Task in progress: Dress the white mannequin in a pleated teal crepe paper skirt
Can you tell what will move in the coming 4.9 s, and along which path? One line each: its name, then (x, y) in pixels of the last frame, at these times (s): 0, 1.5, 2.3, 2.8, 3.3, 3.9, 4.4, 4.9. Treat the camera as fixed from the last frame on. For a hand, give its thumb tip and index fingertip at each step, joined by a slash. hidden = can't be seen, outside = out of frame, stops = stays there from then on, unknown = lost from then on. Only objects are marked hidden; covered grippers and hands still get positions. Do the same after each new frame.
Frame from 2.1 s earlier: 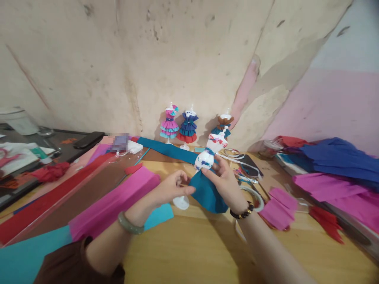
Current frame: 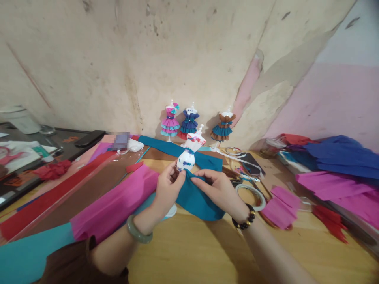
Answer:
white miniature mannequin on stand: (186, 161) (190, 161) (191, 163) (193, 163) (194, 164) (197, 165) (203, 160) (207, 158)
teal crepe paper skirt piece: (198, 197) (199, 196) (199, 197) (200, 198) (200, 199) (200, 196) (205, 193) (208, 190)
left hand: (186, 170)/(185, 163) (191, 175)/(191, 167) (191, 174)/(191, 165) (191, 176)/(191, 165) (192, 176)/(191, 166) (184, 171)/(186, 160) (198, 181)/(189, 160) (199, 186)/(195, 165)
right hand: (192, 179)/(190, 180) (193, 177)/(189, 179) (192, 177)/(194, 177) (193, 175)/(197, 177) (192, 175)/(200, 179) (194, 176)/(192, 169) (200, 171)/(199, 167) (203, 167)/(203, 165)

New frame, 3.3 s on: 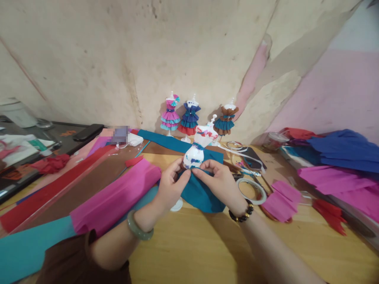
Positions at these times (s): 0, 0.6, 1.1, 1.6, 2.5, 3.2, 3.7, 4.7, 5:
white miniature mannequin on stand: (194, 158) (197, 159) (204, 154) (208, 152) (198, 158) (195, 161) (194, 161) (187, 156) (188, 156)
teal crepe paper skirt piece: (201, 193) (200, 190) (206, 187) (209, 184) (202, 190) (201, 192) (202, 192) (196, 188) (198, 190)
left hand: (192, 170)/(191, 160) (185, 165)/(186, 154) (198, 175)/(190, 154) (199, 180)/(195, 159) (194, 169)/(195, 158) (193, 171)/(195, 165) (195, 172)/(193, 162) (188, 166)/(184, 158) (189, 167)/(185, 158)
right hand: (192, 169)/(200, 173) (194, 170)/(192, 163) (201, 165)/(200, 161) (204, 161)/(203, 159) (196, 168)/(195, 167) (194, 174)/(190, 165) (195, 173)/(191, 161) (193, 174)/(191, 172) (193, 174)/(189, 174)

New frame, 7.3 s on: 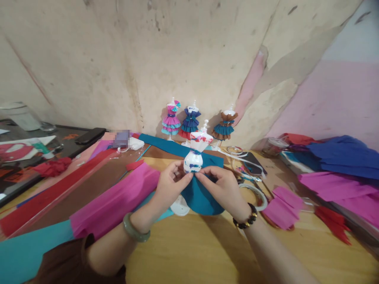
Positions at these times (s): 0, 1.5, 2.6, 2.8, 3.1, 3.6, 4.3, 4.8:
white miniature mannequin on stand: (193, 163) (193, 163) (177, 156) (176, 157) (175, 156) (188, 162) stops
teal crepe paper skirt piece: (201, 196) (202, 196) (194, 173) (193, 173) (192, 172) (198, 192) (201, 195) (200, 196)
left hand: (193, 173)/(188, 166) (193, 174)/(191, 166) (181, 163)/(177, 163) (180, 164)/(177, 164) (179, 163)/(176, 163) (191, 172)/(189, 166) (190, 175)/(187, 161) (192, 173)/(187, 161)
right hand: (197, 174)/(198, 179) (199, 169)/(203, 180) (191, 188)/(181, 187) (188, 191)/(180, 192) (188, 196)/(180, 196) (195, 172)/(197, 174) (197, 175)/(196, 177) (196, 178)/(194, 178)

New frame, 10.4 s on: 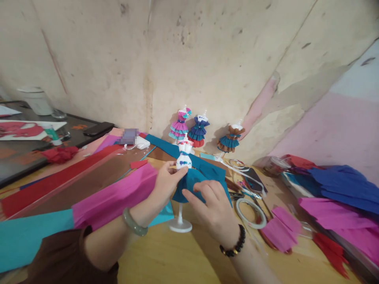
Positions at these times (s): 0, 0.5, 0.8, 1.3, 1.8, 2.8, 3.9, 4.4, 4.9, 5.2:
white miniature mannequin on stand: (184, 163) (182, 161) (185, 164) (194, 177) (191, 180) (186, 179) (188, 177) (189, 177) stops
teal crepe paper skirt piece: (198, 181) (197, 180) (193, 187) (200, 207) (197, 208) (200, 213) stops
left hand: (188, 166)/(181, 165) (186, 164)/(179, 164) (190, 170)/(185, 166) (196, 184)/(195, 175) (193, 185)/(191, 181) (189, 189)/(182, 176) (186, 185)/(182, 173) (188, 189)/(183, 175) stops
right hand: (194, 196)/(183, 193) (188, 200)/(183, 204) (196, 194)/(190, 191) (194, 188)/(196, 188) (190, 194)/(190, 189) (195, 192)/(194, 195) (194, 192)/(192, 194) (194, 193)/(190, 193) (195, 192)/(194, 193) (195, 191)/(195, 193)

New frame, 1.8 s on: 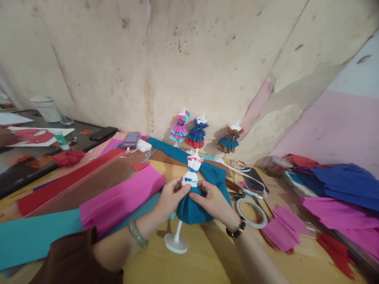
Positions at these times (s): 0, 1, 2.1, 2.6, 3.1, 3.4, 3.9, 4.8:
left hand: (192, 185)/(191, 182) (188, 189)/(182, 176) (185, 185)/(182, 174) (187, 188)/(183, 175) stops
right hand: (189, 193)/(190, 189) (193, 191)/(193, 195) (193, 192)/(191, 194) (193, 193)/(189, 193) (193, 191)/(193, 193) (194, 190)/(194, 192) (194, 190)/(197, 192) (191, 192)/(192, 192)

